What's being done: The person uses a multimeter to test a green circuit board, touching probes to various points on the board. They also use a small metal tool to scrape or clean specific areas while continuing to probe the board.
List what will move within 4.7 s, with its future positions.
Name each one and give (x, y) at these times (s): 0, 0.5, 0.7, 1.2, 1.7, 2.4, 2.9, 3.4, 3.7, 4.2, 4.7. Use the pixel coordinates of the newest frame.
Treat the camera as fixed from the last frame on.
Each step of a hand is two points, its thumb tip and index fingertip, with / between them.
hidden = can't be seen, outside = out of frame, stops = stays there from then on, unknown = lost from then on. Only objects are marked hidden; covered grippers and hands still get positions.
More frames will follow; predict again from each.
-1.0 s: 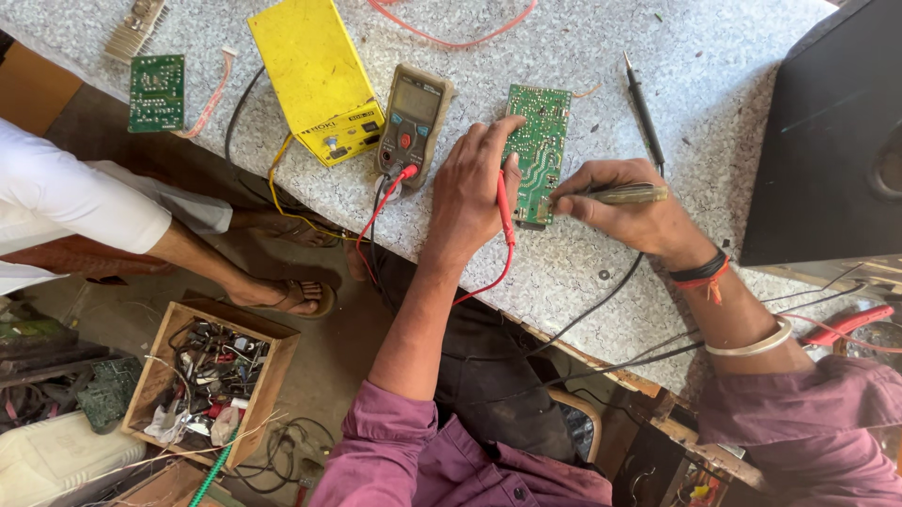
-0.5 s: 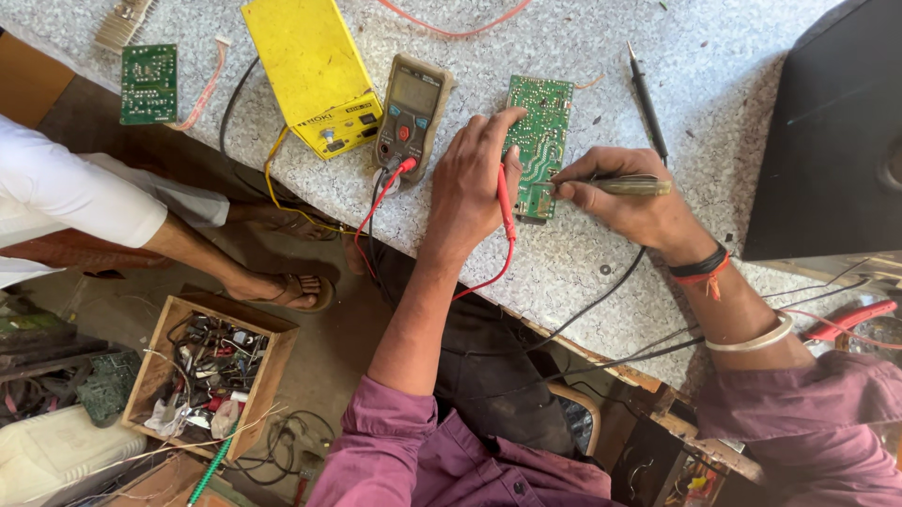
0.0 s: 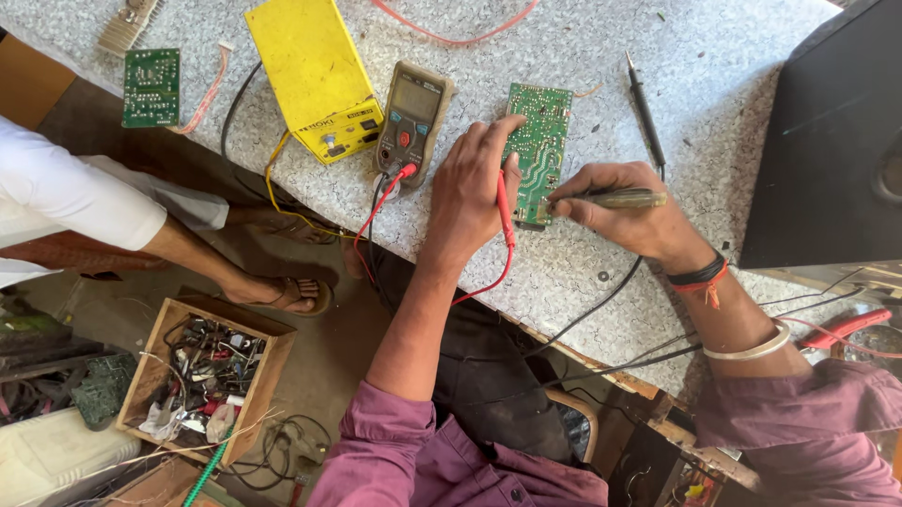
right hand: (562, 213)/(556, 203) (561, 214)/(555, 205) (562, 214)/(556, 207) (562, 211)/(556, 203) (561, 206)/(557, 199) (560, 207)/(554, 200) (562, 202)/(553, 195) stops

